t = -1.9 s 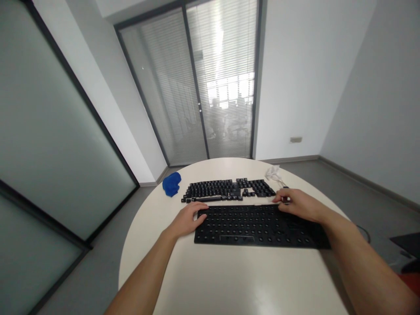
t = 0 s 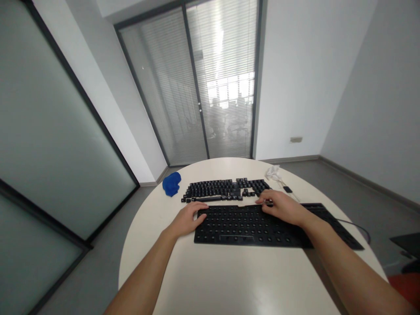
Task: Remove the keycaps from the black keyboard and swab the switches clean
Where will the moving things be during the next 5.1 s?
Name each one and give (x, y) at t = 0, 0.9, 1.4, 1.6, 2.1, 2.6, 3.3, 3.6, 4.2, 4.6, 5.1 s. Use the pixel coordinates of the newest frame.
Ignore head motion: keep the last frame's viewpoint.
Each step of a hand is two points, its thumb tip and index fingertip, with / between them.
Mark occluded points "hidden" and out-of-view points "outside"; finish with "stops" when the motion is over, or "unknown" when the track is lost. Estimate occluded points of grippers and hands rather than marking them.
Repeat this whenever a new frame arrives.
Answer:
white cotton swab: (251, 204) (256, 204) (257, 202) (243, 199) (225, 210) (229, 210) (234, 210) (234, 210) (238, 210) (242, 209) (246, 209)
right hand: (265, 206)/(258, 206) (267, 205)/(263, 205) (268, 202)/(264, 202) (257, 202)/(249, 201) (240, 212)/(228, 213) (244, 212)/(235, 213) (249, 211)/(242, 212) (248, 211)/(242, 212) (252, 210)/(247, 211) (250, 209)/(251, 211) (251, 208)/(254, 210)

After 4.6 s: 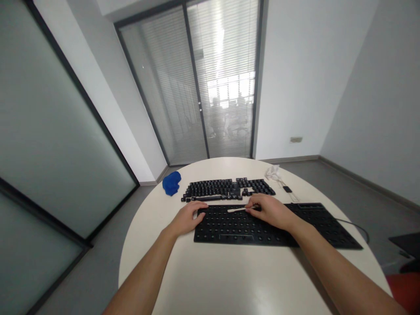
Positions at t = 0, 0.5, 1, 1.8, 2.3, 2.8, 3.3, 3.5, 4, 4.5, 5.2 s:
white cotton swab: (240, 209) (244, 209) (247, 209) (244, 210) (247, 209) (250, 209) (254, 209) (257, 209) (246, 203) (220, 214) (223, 213)
right hand: (248, 209)/(248, 211) (249, 208)/(251, 211) (253, 207)/(255, 209) (250, 209)/(252, 211) (253, 209)/(255, 210) (254, 208)/(259, 210) (256, 207)/(264, 209) (258, 207)/(266, 209) (253, 203)/(253, 204) (235, 216)/(223, 216) (239, 214)/(228, 215)

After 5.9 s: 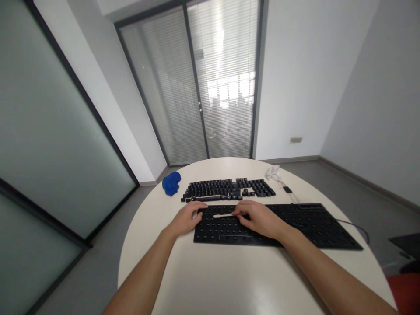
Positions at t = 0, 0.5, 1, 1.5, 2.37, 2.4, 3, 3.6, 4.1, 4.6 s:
white cotton swab: (226, 214) (230, 215) (234, 215) (238, 214) (243, 214) (243, 214) (244, 214) (244, 215) (247, 216) (249, 216)
right hand: (240, 216)/(233, 217) (243, 215)/(239, 216) (242, 215)/(244, 216) (245, 214)/(248, 215) (248, 213)/(253, 215) (248, 214)/(253, 215) (249, 214)/(254, 215) (249, 216)/(255, 216) (251, 215)/(258, 215) (252, 215)/(261, 216)

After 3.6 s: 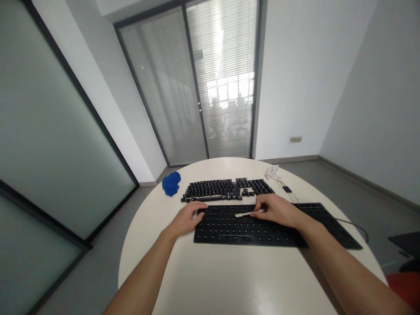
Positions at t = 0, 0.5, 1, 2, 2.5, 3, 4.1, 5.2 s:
white cotton swab: (247, 214) (250, 214) (252, 214) (258, 214) (260, 215) (240, 212) (243, 213) (248, 214)
right hand: (252, 214)/(258, 214) (254, 214)/(261, 214) (255, 213)/(265, 214) (259, 213)/(271, 214) (262, 214)/(274, 214) (248, 211)/(248, 213) (253, 213)/(252, 215) (254, 213)/(257, 215)

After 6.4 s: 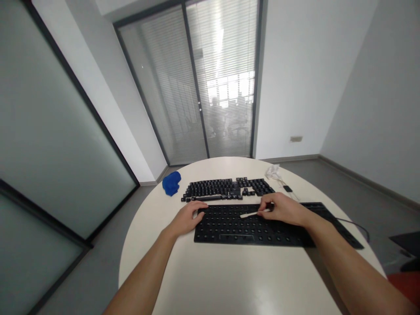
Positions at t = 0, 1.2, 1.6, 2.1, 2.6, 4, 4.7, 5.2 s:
white cotton swab: (253, 214) (262, 214) (265, 213) (245, 213) (226, 211) (231, 213) (234, 213) (237, 213)
right hand: (258, 213)/(261, 214) (264, 212)/(276, 214) (266, 211)/(280, 214) (251, 210)/(256, 213) (237, 211)/(234, 213) (244, 214)/(240, 216) (247, 213)/(243, 214) (250, 213)/(246, 214)

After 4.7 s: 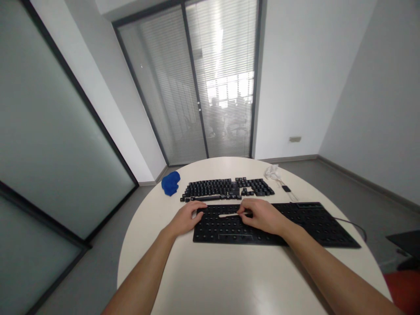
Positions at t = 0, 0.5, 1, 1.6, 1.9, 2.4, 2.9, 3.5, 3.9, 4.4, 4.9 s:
white cotton swab: (231, 214) (233, 215) (236, 214) (223, 210) (218, 214) (222, 214) (228, 214) (229, 210) (230, 209) (234, 210) (240, 210)
right hand: (243, 215)/(240, 216) (246, 215)/(242, 215) (248, 214)/(245, 216) (239, 214)/(230, 213) (234, 218)/(221, 217) (237, 217)/(227, 217) (245, 214)/(236, 215) (245, 212)/(235, 212) (246, 212)/(238, 212) (250, 212)/(243, 212) (250, 211)/(249, 212)

